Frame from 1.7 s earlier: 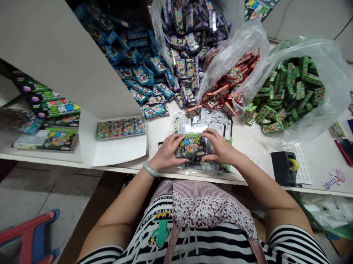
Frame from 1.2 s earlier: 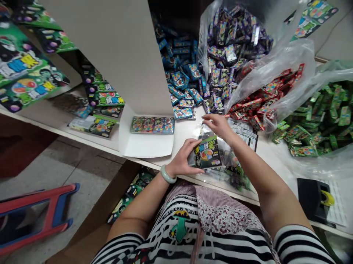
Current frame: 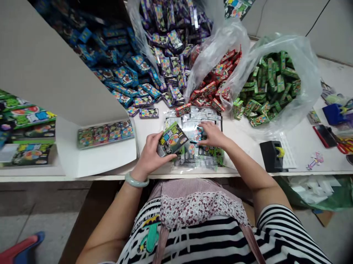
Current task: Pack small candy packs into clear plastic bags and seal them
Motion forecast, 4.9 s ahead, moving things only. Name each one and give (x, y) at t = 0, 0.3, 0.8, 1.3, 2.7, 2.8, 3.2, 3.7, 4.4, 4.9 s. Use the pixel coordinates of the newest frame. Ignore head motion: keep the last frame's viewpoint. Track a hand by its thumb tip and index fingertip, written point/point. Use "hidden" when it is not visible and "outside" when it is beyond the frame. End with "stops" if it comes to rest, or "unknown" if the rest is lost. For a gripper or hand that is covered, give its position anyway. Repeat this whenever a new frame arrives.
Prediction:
clear bag with black-green printed card: (173, 139) (176, 141) (185, 147) (190, 150) (189, 160) (189, 161) (191, 163) (192, 157) (195, 158) (193, 161)
blue candy pack: (200, 135) (209, 124) (203, 144) hidden hidden hidden hidden hidden hidden hidden
left hand: (176, 155)/(165, 131) (178, 156)/(170, 132) (184, 162)/(178, 137) unknown
right hand: (197, 140)/(197, 127) (205, 135)/(204, 121) (203, 155)/(194, 137) (201, 141)/(201, 127) (191, 144)/(196, 145) (193, 146)/(197, 148) (197, 150)/(196, 151) (252, 148)/(249, 146) (252, 145)/(251, 147) (192, 142)/(197, 142)

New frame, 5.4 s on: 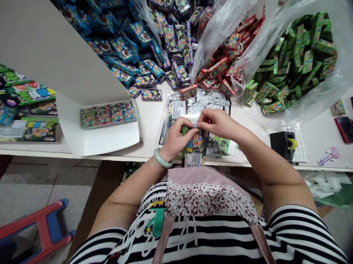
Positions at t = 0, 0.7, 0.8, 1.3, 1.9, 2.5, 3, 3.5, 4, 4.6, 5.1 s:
clear bag with black-green printed card: (195, 147) (95, 104) (99, 102) hidden hidden hidden hidden hidden hidden hidden hidden
clear bag with barcode-labelled printed card: hidden (172, 124) (172, 124) (172, 124) (177, 126) (178, 126) (178, 124) (187, 119) (187, 138) (196, 146) (195, 151)
left hand: (198, 130)/(191, 128) (104, 127)/(94, 112) (89, 117)/(83, 103) (150, 123)/(142, 106) (183, 140)/(172, 120) (170, 125)/(177, 116) (168, 121)/(170, 112) (178, 129)/(177, 123) (179, 123)/(176, 114) (187, 139)/(179, 112) (183, 127)/(184, 130)
right hand: (197, 125)/(200, 126) (206, 117)/(207, 119) (206, 121)/(208, 122) (196, 123)/(193, 122) (176, 115)/(177, 106) (187, 120)/(186, 120) (191, 108)/(188, 106) (194, 119)/(200, 121) (192, 142)/(199, 139) (205, 132)/(208, 118) (207, 130)/(209, 130)

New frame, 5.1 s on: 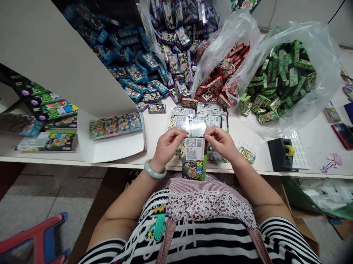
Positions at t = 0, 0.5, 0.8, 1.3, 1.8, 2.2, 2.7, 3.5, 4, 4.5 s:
clear bag with barcode-labelled printed card: (194, 155) (193, 155) (191, 157) (193, 158) (194, 155) (195, 155) (198, 158) (195, 157) (178, 131) (180, 136)
green candy pack: hidden hidden hidden hidden hidden hidden (271, 116) (271, 116) (270, 116) (232, 127)
left hand: (183, 135)/(185, 138) (188, 137)/(186, 137) (187, 137)/(184, 140) (190, 142)/(189, 139) (187, 138)/(185, 134) (189, 139)/(187, 134) (194, 140)/(192, 140) (197, 142)/(192, 133) (164, 125)/(158, 118) (170, 139)/(162, 127)
right hand: (205, 137)/(207, 138) (199, 139)/(203, 137) (196, 138)/(201, 138) (199, 142)/(201, 143) (255, 143)/(253, 141) (256, 146)/(256, 147) (204, 136)/(207, 137) (190, 136)/(191, 137) (269, 116)/(276, 111) (231, 121)/(230, 120)

